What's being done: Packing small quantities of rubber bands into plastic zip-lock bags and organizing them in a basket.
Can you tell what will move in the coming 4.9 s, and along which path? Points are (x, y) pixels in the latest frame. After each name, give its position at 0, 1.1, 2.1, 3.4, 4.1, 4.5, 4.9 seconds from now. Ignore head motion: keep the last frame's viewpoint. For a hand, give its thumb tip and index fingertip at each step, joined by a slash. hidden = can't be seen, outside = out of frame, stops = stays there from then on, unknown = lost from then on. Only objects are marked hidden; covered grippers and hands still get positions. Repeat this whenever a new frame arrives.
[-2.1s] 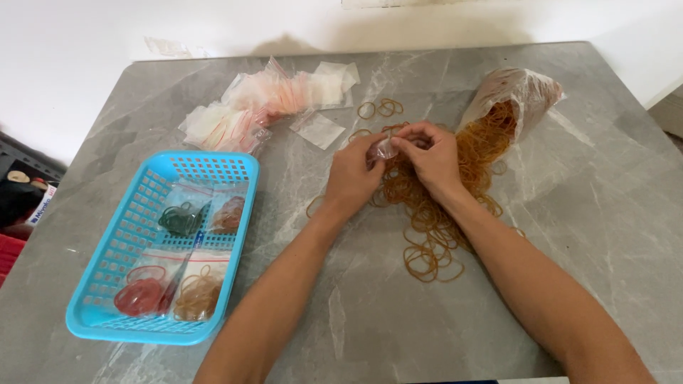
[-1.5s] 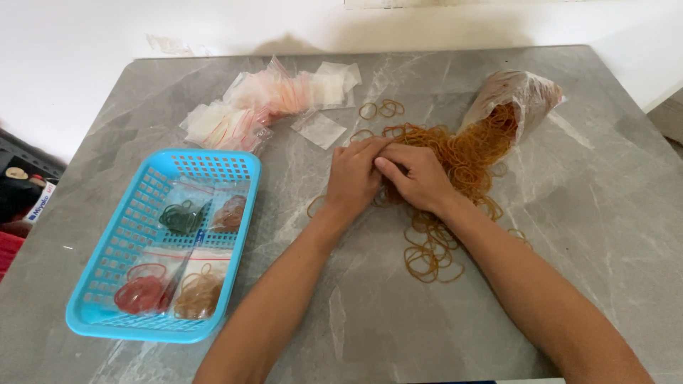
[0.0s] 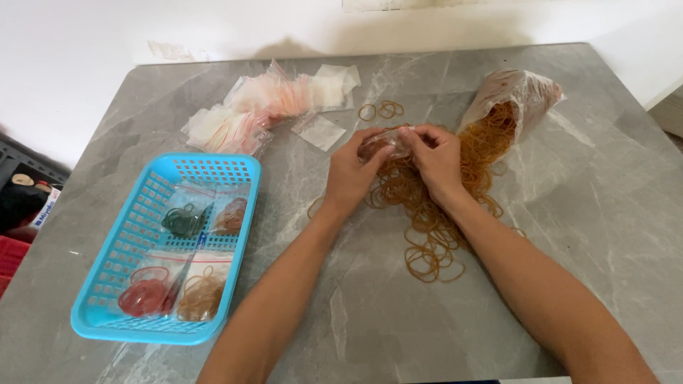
small clear zip-lock bag of rubber bands: (385, 146) (389, 150) (321, 125) (347, 145) (362, 157) (357, 148) (345, 141)
brown rubber band: (316, 208) (316, 208) (336, 199) (387, 135) hidden hidden hidden
left hand: (392, 150)/(386, 132) (404, 161)/(385, 122) (321, 108)/(307, 99) (359, 136)/(351, 116) (391, 166)/(389, 141) (379, 150)/(371, 128) (355, 131)/(344, 114)
right hand: (401, 128)/(404, 136) (407, 122)/(391, 142) (340, 209)/(337, 196) (390, 138)/(390, 133) (380, 150)/(381, 174) (429, 113)/(403, 127) (413, 126)/(410, 122)

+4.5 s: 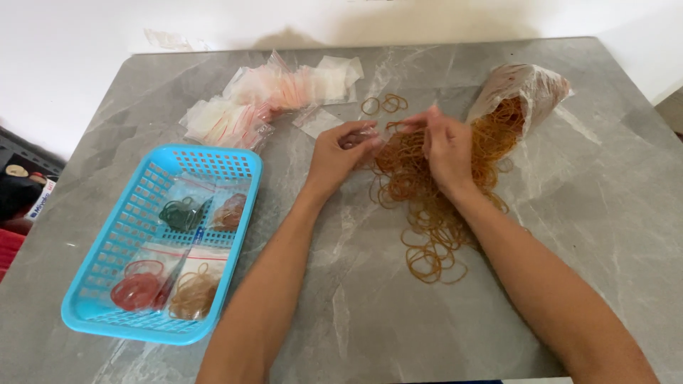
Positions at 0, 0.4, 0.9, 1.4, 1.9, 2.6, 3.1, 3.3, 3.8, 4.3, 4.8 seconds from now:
small clear zip-lock bag of rubber bands: (361, 142) (348, 135) (351, 136) (352, 138) (357, 138) (365, 140) (373, 144) (373, 145) (374, 149) (378, 149) (384, 147)
reddish-orange rubber band: hidden hidden (399, 130) (426, 114) (396, 106) (393, 121) (390, 137) hidden hidden hidden hidden
left hand: (384, 144)/(376, 122) (359, 125)/(347, 107) (363, 127)/(352, 110) (365, 128)/(354, 111) (376, 135)/(365, 113) (387, 152)/(379, 123) (391, 154)/(383, 126) (392, 156)/(389, 130) (388, 160)/(392, 129) (373, 133)/(375, 123) (375, 144)/(369, 120)
right hand: (436, 106)/(409, 121) (418, 120)/(415, 116) (409, 130)/(413, 127) (430, 118)/(430, 115) (403, 127)/(411, 105) (403, 123)/(400, 122) (400, 129)/(393, 129) (386, 140)/(386, 134) (378, 149)/(382, 164) (392, 131)/(387, 132) (397, 127)/(397, 120)

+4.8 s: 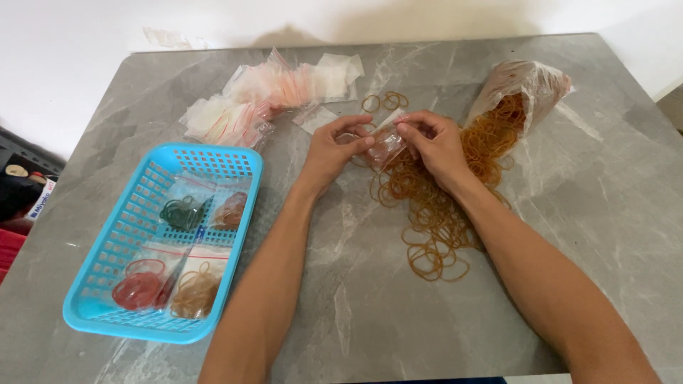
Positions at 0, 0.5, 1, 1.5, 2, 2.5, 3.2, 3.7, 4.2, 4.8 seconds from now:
small clear zip-lock bag of rubber bands: (384, 145) (383, 144) (379, 155) (379, 160) (380, 162) (381, 153) (385, 158) (380, 156) (242, 163) (208, 212)
left hand: (375, 142)/(369, 117) (373, 141)/(370, 120) (386, 136)/(385, 130) (383, 135)/(380, 132) (379, 133)/(379, 139) (374, 129)/(374, 133) (364, 124)/(367, 130) (366, 124)/(370, 132) (390, 139)/(375, 121) (365, 130)/(370, 138)
right hand: (397, 125)/(397, 118) (396, 127)/(398, 120) (386, 141)/(391, 128) (388, 136)/(385, 137) (382, 140)/(384, 143) (384, 129)/(384, 145) (390, 124)/(391, 142) (380, 130)/(383, 140) (269, 144)/(274, 148) (221, 206)/(227, 199)

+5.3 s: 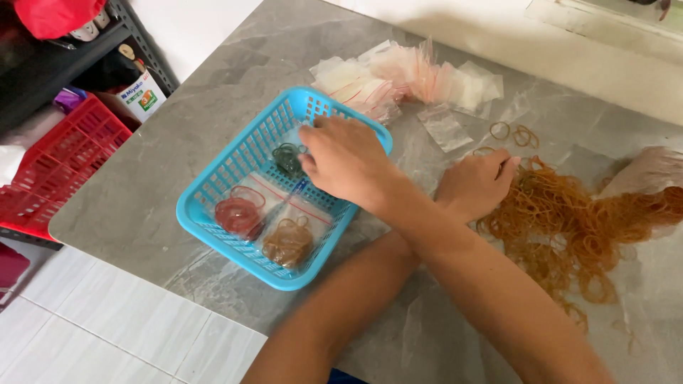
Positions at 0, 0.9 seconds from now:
right hand: (306, 163)/(313, 149) (314, 125)/(327, 130)

